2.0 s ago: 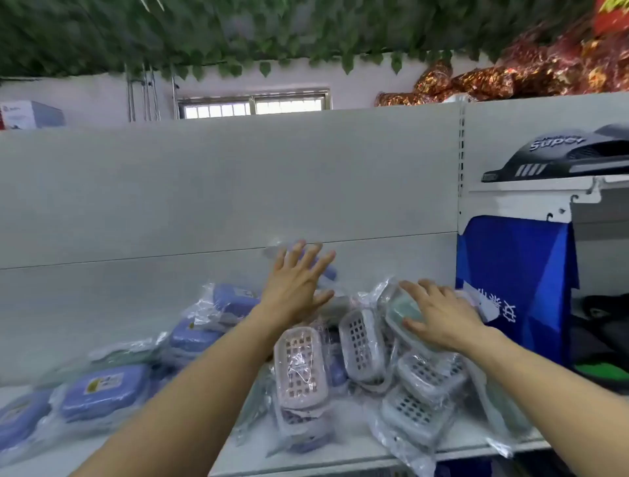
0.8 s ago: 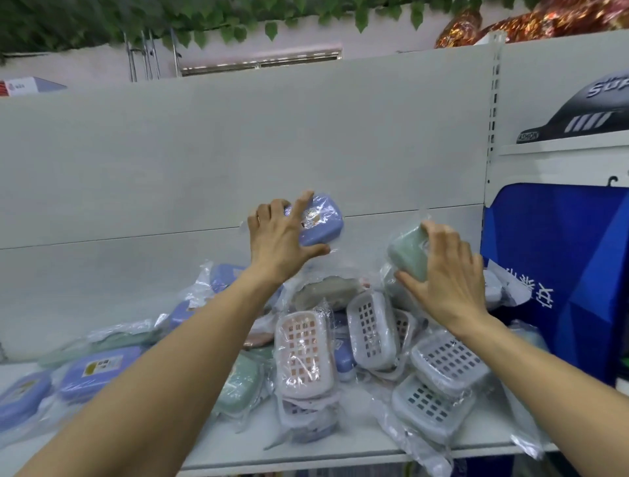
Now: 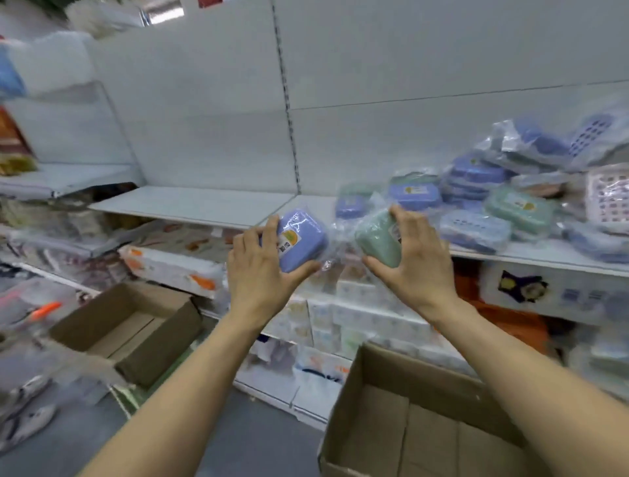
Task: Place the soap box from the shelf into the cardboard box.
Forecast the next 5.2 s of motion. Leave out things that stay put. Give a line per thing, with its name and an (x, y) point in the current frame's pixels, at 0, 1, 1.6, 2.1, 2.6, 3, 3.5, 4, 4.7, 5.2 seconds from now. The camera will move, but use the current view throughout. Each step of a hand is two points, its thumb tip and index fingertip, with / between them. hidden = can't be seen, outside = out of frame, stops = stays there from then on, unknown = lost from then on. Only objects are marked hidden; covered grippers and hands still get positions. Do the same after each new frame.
purple soap box: (298, 239) (107, 262) (112, 301) (137, 334) (126, 337) stops
green soap box: (380, 238) (151, 247) (130, 299) (150, 336) (144, 339) stops
left hand: (318, 263)/(273, 219) (111, 264)/(91, 252) (107, 299)/(102, 292) (133, 334)/(134, 319) (129, 306)/(137, 297) (114, 286)/(134, 267) (209, 282)/(237, 238) (489, 255)/(494, 199) outside outside
right hand: (364, 260)/(393, 209) (142, 257)/(163, 234) (121, 296)/(146, 288) (141, 333)/(163, 327) (140, 309)/(158, 304) (135, 303)/(156, 285) (243, 307)/(268, 273) (618, 286)/outside outside outside

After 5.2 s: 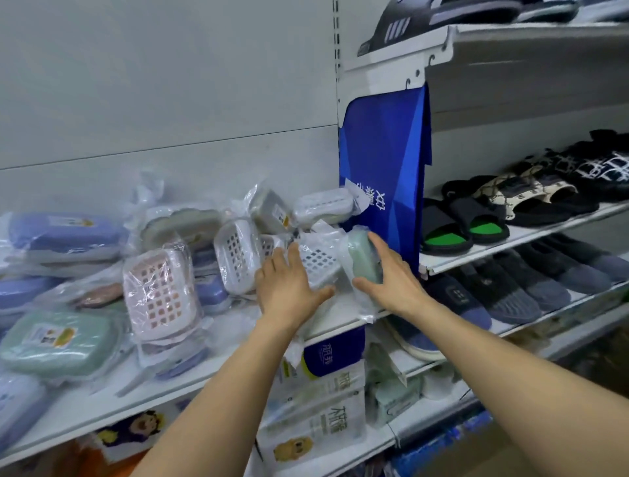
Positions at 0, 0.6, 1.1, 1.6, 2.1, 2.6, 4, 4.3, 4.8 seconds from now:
white slotted soap box: (316, 261) (311, 249) outside hidden hidden hidden outside outside outside
green soap box: (362, 256) (381, 246) outside hidden hidden hidden outside outside hidden
left hand: (334, 283)/(291, 238) (330, 270)/(279, 235) outside unknown
right hand: (354, 279)/(371, 229) (361, 271)/(399, 210) outside/(338, 407) unknown

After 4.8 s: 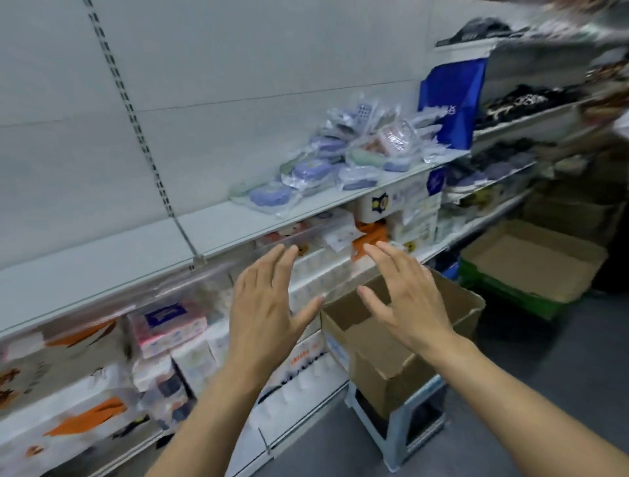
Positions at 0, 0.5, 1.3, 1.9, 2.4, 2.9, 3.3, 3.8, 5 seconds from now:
green soap box with white slotted base: (433, 152) (433, 152) (433, 152) (435, 146) (437, 142) (485, 125) (497, 158) (432, 220) outside
grey soap box with white slotted base: (428, 117) (428, 117) (428, 117) (428, 117) (430, 112) (481, 110) (490, 141) (425, 197) outside
left hand: (320, 293)/(292, 248) (444, 181)/(425, 154) (470, 136)/(451, 124) (444, 150)/(426, 140) (445, 146)/(427, 138) (484, 131)/(464, 123) (497, 161)/(467, 158) (426, 215)/(395, 219) outside
right hand: (361, 287)/(368, 246) (476, 169)/(482, 142) (487, 132)/(481, 120) (443, 116)/(433, 104) (444, 112)/(437, 109) (487, 116)/(487, 116) (495, 149)/(493, 149) (427, 207)/(429, 205) outside

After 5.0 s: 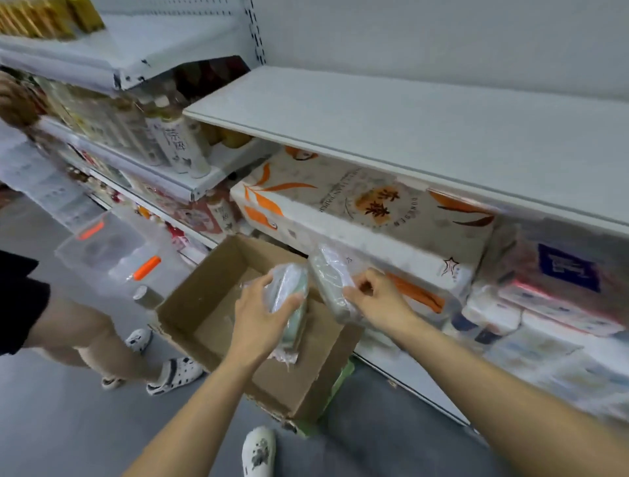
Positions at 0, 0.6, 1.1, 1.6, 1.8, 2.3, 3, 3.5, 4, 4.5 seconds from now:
green soap box with white slotted base: (288, 298) (241, 315) (218, 332) (221, 323) stops
grey soap box with white slotted base: (335, 283) (262, 321) (245, 335) stops
left hand: (301, 290)/(274, 272) (241, 300)/(231, 292) (239, 308)/(240, 294) (289, 377)/(305, 316) outside unknown
right hand: (344, 289)/(351, 292) (250, 311)/(252, 311) (250, 310)/(255, 308) (356, 424)/(379, 383) outside unknown

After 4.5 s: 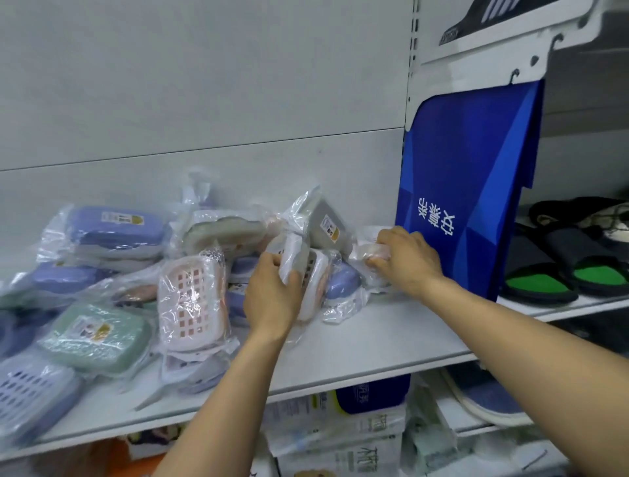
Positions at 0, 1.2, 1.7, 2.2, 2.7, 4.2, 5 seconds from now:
white and grey slotted soap box: (288, 260) hidden hidden hidden outside hidden hidden
pink and white soap box: (372, 250) hidden hidden hidden outside hidden hidden

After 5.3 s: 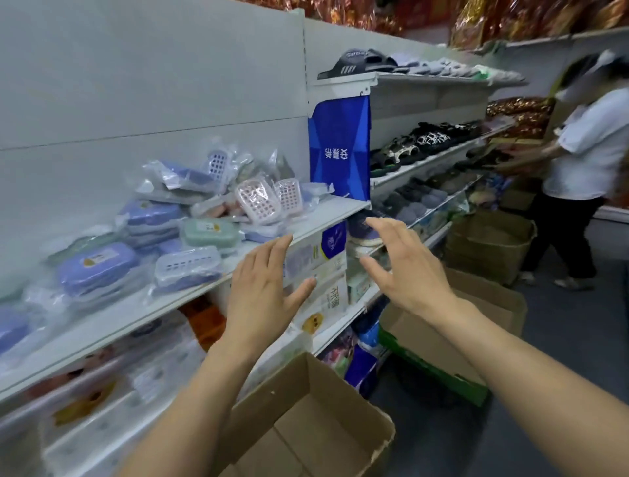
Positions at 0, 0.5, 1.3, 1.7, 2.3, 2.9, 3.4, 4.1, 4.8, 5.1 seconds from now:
pink soap box with white slotted base: (288, 196) (288, 196) (291, 192) (294, 187) (362, 193) (315, 334) hidden hidden hidden hidden
green soap box with white slotted base: (316, 191) (316, 191) (313, 184) (315, 184) (377, 185) (326, 275) outside hidden hidden hidden
left hand: (312, 276)/(288, 237) (360, 207)/(337, 187) (307, 197)/(286, 183) (304, 188)/(290, 177) (377, 192)/(354, 179) (350, 321)/(304, 310) unknown
right hand: (364, 255)/(369, 218) (397, 195)/(391, 176) (315, 187)/(309, 176) (315, 188)/(318, 180) (386, 194)/(378, 176) (350, 294)/(322, 261) unknown

